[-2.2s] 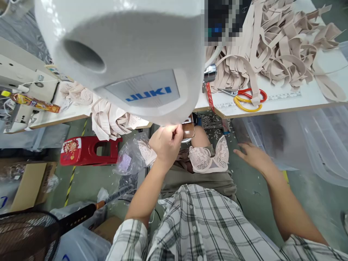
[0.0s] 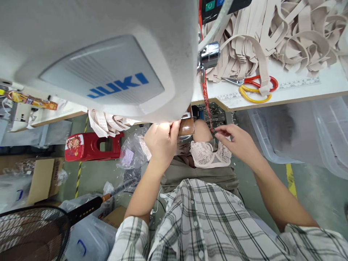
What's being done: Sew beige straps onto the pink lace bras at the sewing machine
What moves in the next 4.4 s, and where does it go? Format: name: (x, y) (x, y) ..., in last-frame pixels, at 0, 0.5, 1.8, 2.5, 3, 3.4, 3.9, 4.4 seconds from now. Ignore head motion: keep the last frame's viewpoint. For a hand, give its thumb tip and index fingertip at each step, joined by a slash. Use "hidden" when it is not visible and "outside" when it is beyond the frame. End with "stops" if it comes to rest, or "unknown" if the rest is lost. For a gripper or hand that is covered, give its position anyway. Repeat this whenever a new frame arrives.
pink lace bra: (207, 154) (207, 154) (219, 160) (216, 176) (209, 189) (211, 193) (187, 187) (187, 182)
beige strap: (258, 49) (258, 49) (258, 49) (245, 32) (232, 15) (225, 143) (198, 154) (204, 147)
small metal snips on red ribbon: (215, 132) (185, 118) hidden hidden hidden hidden hidden hidden
left hand: (175, 118)/(173, 125) (178, 121)/(172, 128) (227, 157)/(217, 162) (208, 163)/(203, 171) (201, 166)/(195, 171) (212, 171)/(200, 177) (198, 166)/(185, 174) (196, 158)/(183, 168)
right hand: (216, 134)/(212, 132) (183, 117)/(179, 119) (259, 125)/(252, 114) outside/(224, 10) (249, 15)/(234, 26) (226, 150)/(225, 151) (207, 143)/(197, 155) (203, 143)/(204, 148)

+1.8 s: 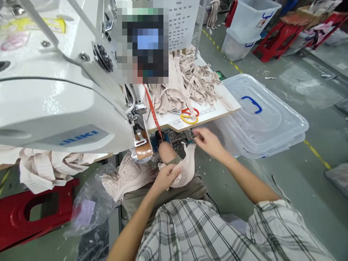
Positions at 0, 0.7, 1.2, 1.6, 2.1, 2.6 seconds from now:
pink lace bra: (177, 171) (172, 183) (162, 192) (167, 195) (151, 202) (151, 197)
beige strap: (185, 99) (171, 91) (158, 83) (171, 156) (157, 172) (161, 164)
left hand: (182, 166)/(178, 174) (166, 174)/(166, 185) (155, 177)/(156, 185) (167, 179)/(161, 189) (158, 179)/(150, 192) (157, 174)/(148, 188)
right hand: (194, 138)/(189, 132) (153, 78)/(153, 82) (161, 89)/(156, 92) (167, 159)/(169, 160) (162, 159)/(159, 172) (160, 160)/(164, 164)

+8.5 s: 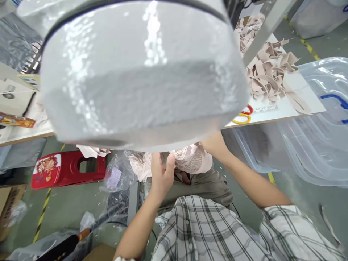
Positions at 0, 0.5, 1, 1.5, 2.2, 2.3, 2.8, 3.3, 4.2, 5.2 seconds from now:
pink lace bra: (188, 158) (184, 159) (188, 158) (160, 172) (169, 179) (169, 190) (179, 181) (181, 169) (167, 175) (168, 168)
beige strap: hidden hidden hidden (188, 189) (127, 182) (118, 181) (191, 174) (192, 177) (195, 182) (186, 169)
left hand: (171, 153)/(168, 144) (170, 156)/(165, 150) (173, 159)/(166, 148) (193, 179)/(188, 185) unknown
right hand: (190, 125)/(187, 123) (192, 146)/(193, 142) (195, 154)/(195, 142) (197, 203)/(199, 204) (235, 170)/(229, 166) (234, 167)/(229, 163) (191, 173)/(188, 168) unknown

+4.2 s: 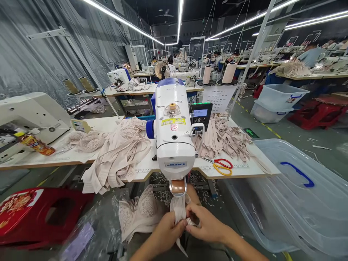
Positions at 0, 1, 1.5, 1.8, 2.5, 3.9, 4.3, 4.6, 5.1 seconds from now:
pink lace bra: (166, 212) (166, 207) (170, 208) (172, 207) (178, 207) (162, 196) (163, 189) stops
beige strap: (188, 222) (182, 209) (185, 212) (185, 212) (192, 214) (184, 186) (184, 186) hidden hidden
right hand: (188, 227)/(188, 220) (184, 210)/(182, 212) (187, 218)/(187, 222) (186, 217)/(187, 222) (192, 217)/(192, 214) (184, 194)/(187, 198) (183, 188)/(187, 191) (182, 186)/(179, 187) (186, 188)/(180, 188)

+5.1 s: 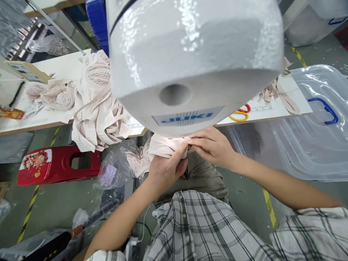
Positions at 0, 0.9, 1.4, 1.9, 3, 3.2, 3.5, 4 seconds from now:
pink lace bra: (162, 148) (157, 147) (158, 147) (157, 147) (196, 164) (168, 162) (154, 166) (161, 165)
beige strap: hidden hidden hidden hidden (213, 174) (198, 175) (182, 176) (188, 160)
left hand: (184, 157)/(188, 141) (182, 151)/(183, 137) (183, 151)/(183, 136) (182, 152)/(183, 137) (210, 193)/(209, 171) (202, 180)/(203, 172) (189, 156)/(189, 171) (189, 160)/(189, 169)

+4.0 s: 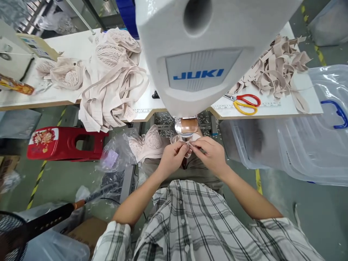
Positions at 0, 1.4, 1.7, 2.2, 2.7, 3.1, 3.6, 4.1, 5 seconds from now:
pink lace bra: (163, 147) (160, 146) (156, 145) (154, 144) (154, 145) (152, 147) (180, 146) (166, 133) (164, 132)
beige strap: (189, 145) (195, 142) (191, 141) (188, 140) (185, 142) (193, 140) (204, 138) (192, 128) hidden
red and yellow scissors: (242, 103) (208, 157) (213, 161) (200, 156) (228, 137) (243, 103) stops
left hand: (190, 144)/(189, 153) (187, 144)/(187, 152) (182, 142)/(179, 150) (181, 141)/(179, 150) (179, 139)/(175, 149) (189, 154)/(188, 163) (182, 172)/(190, 144) (192, 154)/(184, 126) (184, 144)/(184, 124)
right hand: (192, 146)/(188, 146) (210, 163)/(206, 154) (214, 167)/(210, 157) (200, 161)/(196, 151) (223, 137)/(223, 133) (196, 150)/(192, 148) (201, 139)/(198, 143) (194, 120)/(195, 119) unknown

